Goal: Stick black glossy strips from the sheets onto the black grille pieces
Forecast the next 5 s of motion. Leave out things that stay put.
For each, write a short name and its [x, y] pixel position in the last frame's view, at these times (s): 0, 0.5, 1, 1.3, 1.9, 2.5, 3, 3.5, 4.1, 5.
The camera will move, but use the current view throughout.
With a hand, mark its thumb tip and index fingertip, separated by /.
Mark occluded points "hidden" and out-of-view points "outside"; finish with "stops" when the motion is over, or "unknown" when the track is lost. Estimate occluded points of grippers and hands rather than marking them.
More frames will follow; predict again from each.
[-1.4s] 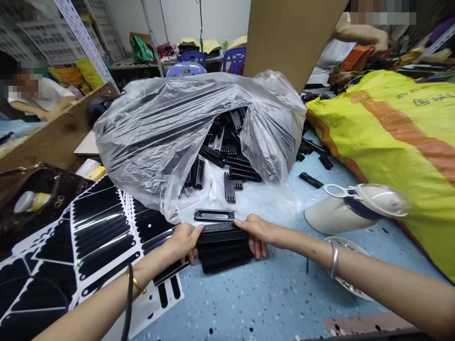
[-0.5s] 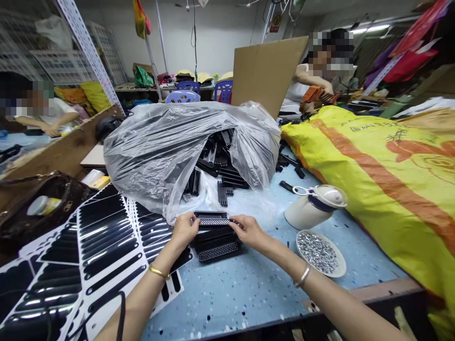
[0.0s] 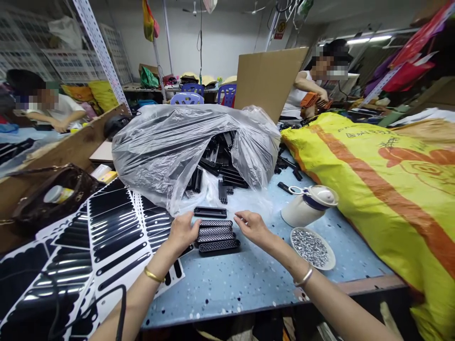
black grille piece: [219, 246] [224, 269] [223, 270] [223, 270] [225, 274] [213, 286] stops
black grille piece: [217, 238] [222, 259] [219, 259] [219, 259] [223, 260] [218, 261] stops
black grille piece: [215, 231] [221, 251] [218, 251] [218, 251] [222, 251] [218, 252] stops
black grille piece: [215, 224] [221, 243] [217, 243] [217, 243] [222, 243] [217, 244] stops
black grille piece: [210, 212] [210, 212] [213, 220] [216, 235] [221, 236] [216, 236] stops
white sheet of black glossy strips: [119, 242] [119, 242] [119, 242] [119, 242] [119, 242] [132, 254] [135, 276] [149, 268] [154, 270] [150, 266]
black glossy strip: [125, 271] [125, 271] [125, 271] [125, 271] [125, 271] [125, 271] [125, 271] [145, 295] [204, 285] [214, 288]
left hand: [200, 221]/[199, 217] [211, 276]/[208, 239] [200, 227]/[204, 224] [199, 231]/[204, 226] [203, 240]/[205, 227] [134, 338]/[139, 303] [106, 336]/[111, 336] [128, 319]/[131, 319] [105, 308]/[112, 290] [202, 289]/[194, 301]
right hand: [234, 218]/[230, 217] [232, 239]/[228, 238] [223, 223]/[221, 225] [230, 225]/[232, 236] [240, 225]/[231, 230] [168, 318]/[158, 307] [162, 336]/[151, 329] [128, 305]/[129, 314] [228, 315]/[222, 297] [252, 293]/[248, 280]

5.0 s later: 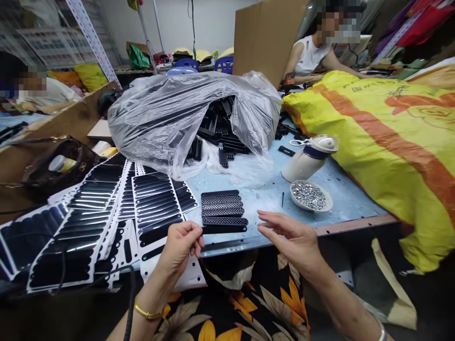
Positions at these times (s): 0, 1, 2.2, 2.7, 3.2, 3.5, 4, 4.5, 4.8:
black glossy strip: [220, 229] [227, 221] [221, 223] stops
left hand: [209, 228]/[203, 239] [207, 231]/[208, 224] stops
right hand: [255, 228]/[252, 220] [245, 224]/[240, 226] [236, 225]/[232, 228] stops

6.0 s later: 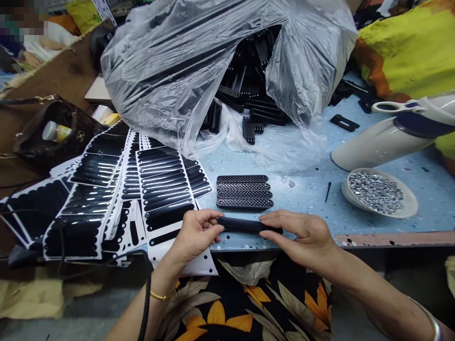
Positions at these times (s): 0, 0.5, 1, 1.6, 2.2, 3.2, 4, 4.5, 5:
left hand: [225, 228]/[226, 218] [225, 229]/[227, 218] [225, 228]/[227, 218] [225, 228]/[228, 218] [227, 228]/[228, 219] [227, 225]/[227, 218] [227, 218]/[226, 220] stops
right hand: [263, 224]/[259, 226] [267, 224]/[263, 227] [266, 228]/[260, 228] [264, 226]/[258, 227] [266, 227]/[260, 228] [264, 225]/[257, 228] [264, 230]/[257, 225] [275, 228]/[268, 220] [265, 232]/[272, 221]

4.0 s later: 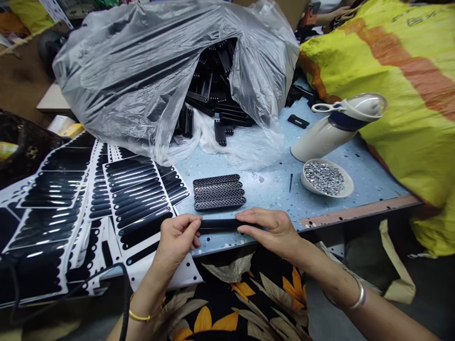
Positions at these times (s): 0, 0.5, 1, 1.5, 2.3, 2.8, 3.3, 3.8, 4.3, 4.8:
thin black pin tool: [291, 183] [291, 183] [291, 183] [291, 183] [265, 179] [260, 202] [251, 247] [264, 224] [248, 225] [246, 226]
left hand: [204, 220]/[205, 222] [205, 222]/[204, 225] [206, 222]/[205, 224] [206, 231]/[212, 225] [230, 233]/[240, 229] [253, 266]/[251, 251] [245, 255]/[246, 276] [235, 241]/[243, 239] [235, 229]/[237, 227] [234, 228]/[238, 232]
right hand: [239, 226]/[233, 222] [248, 222]/[242, 216] [240, 227]/[246, 216] [289, 198]/[286, 197] [267, 187]/[269, 191] unknown

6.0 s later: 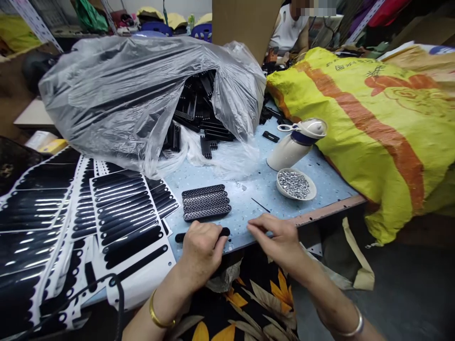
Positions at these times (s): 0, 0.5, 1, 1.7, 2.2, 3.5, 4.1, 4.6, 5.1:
black grille piece: [203, 235] [203, 235] [207, 236] [207, 235] [208, 235] [211, 236] stops
white sheet of black glossy strips: [129, 231] [129, 231] [129, 231] [129, 231] [129, 231] [129, 231] [132, 241] [127, 247] [117, 240]
black glossy strip: [203, 234] [203, 234] [207, 234] [207, 233] [208, 233] [211, 234] stops
black glossy strip: [139, 265] [139, 265] [139, 265] [139, 265] [139, 265] [139, 265] [139, 265] [139, 265] [128, 266]
left hand: [222, 233]/[224, 237] [221, 233]/[225, 232] [192, 242]/[204, 238] [192, 242]/[205, 238] [194, 242]/[204, 238] [193, 241]/[204, 236] [106, 295]/[107, 303] [98, 301]/[111, 287] [100, 287]/[108, 294]
right hand: [251, 221]/[247, 224] [227, 229]/[230, 238] [227, 227]/[231, 237] [228, 222]/[232, 233] [226, 221]/[234, 230] [226, 220]/[231, 236] [176, 293]/[169, 306] [144, 276]/[146, 284] [112, 282]/[126, 295]

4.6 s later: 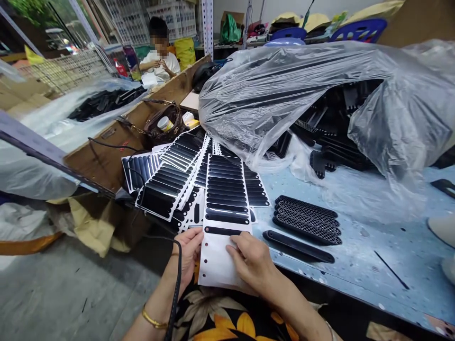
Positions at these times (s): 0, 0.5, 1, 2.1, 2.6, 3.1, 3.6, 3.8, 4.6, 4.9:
white sheet of black glossy strips: [227, 213] [229, 204] [231, 216] [259, 207] stops
black glossy strip: [227, 231] [228, 226] [379, 257] [332, 243] [331, 242] [352, 240] [321, 245] [319, 244] [316, 242] [314, 242]
left hand: [210, 234]/[210, 232] [215, 226]/[214, 235] [206, 223]/[203, 219] [303, 233]/[292, 237] [313, 229]/[294, 235] [277, 222]/[276, 214] [278, 232]/[285, 226] [277, 231]/[283, 221] [279, 229]/[286, 227] [280, 229]/[285, 227]
right hand: [232, 242]/[229, 249] [219, 229]/[222, 245] [429, 288]/[418, 273] [377, 259]/[365, 248] [363, 255]/[350, 247] [369, 251]/[362, 250] [355, 258]/[344, 255] [346, 255]/[335, 249] [339, 253]/[327, 247] [337, 252]/[327, 247]

